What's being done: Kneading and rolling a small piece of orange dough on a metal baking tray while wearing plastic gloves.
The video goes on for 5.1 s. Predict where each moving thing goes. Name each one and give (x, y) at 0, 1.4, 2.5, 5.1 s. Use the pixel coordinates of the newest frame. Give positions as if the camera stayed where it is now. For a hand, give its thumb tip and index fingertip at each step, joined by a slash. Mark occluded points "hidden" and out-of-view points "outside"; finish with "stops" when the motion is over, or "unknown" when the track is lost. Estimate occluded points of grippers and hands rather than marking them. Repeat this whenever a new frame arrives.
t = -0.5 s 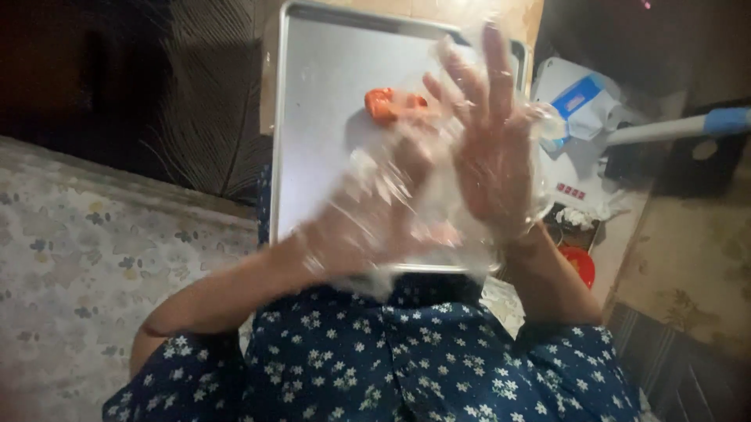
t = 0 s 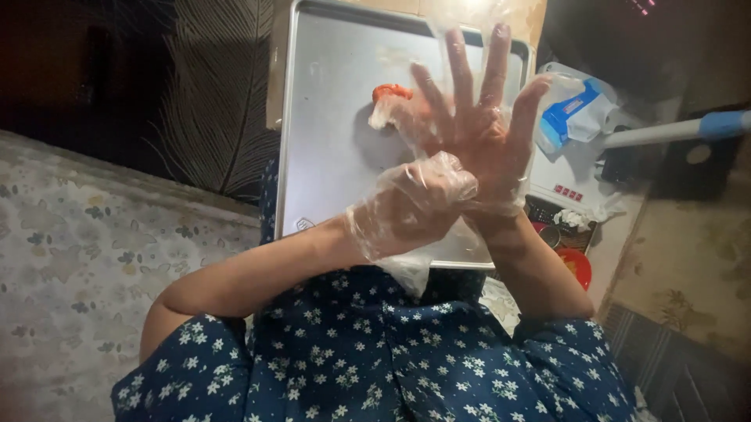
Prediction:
small piece of orange dough: (395, 102) (425, 139) (406, 136) hidden
left hand: (458, 206)/(441, 210) (419, 209)/(398, 208) (369, 185)/(393, 191) (404, 210)/(395, 210)
right hand: (546, 89)/(501, 24) (437, 97)/(435, 132) (380, 104)/(405, 132) (389, 148)/(389, 139)

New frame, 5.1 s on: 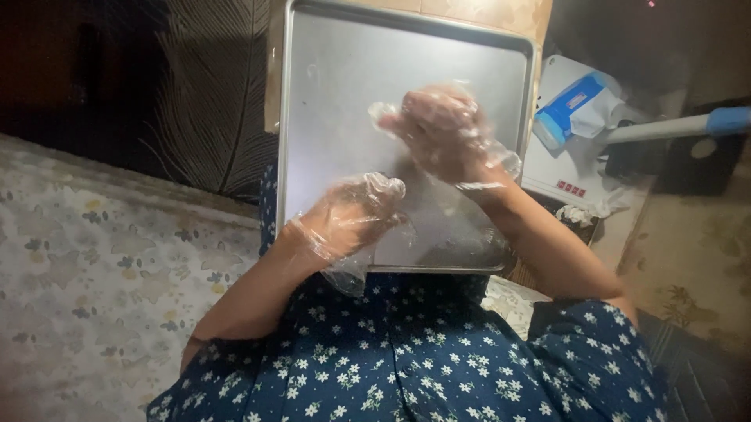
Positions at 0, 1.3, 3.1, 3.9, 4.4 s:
small piece of orange dough: hidden hidden (435, 149) (438, 158) (441, 164)
left hand: (408, 212)/(399, 212) (401, 212)/(392, 199) (421, 186)/(446, 148) (436, 157)/(420, 157) (426, 194)/(443, 150)
right hand: (394, 153)/(394, 144) (384, 150)/(396, 139) (456, 150)/(449, 147) (440, 144)/(445, 124) (454, 139)/(452, 133)

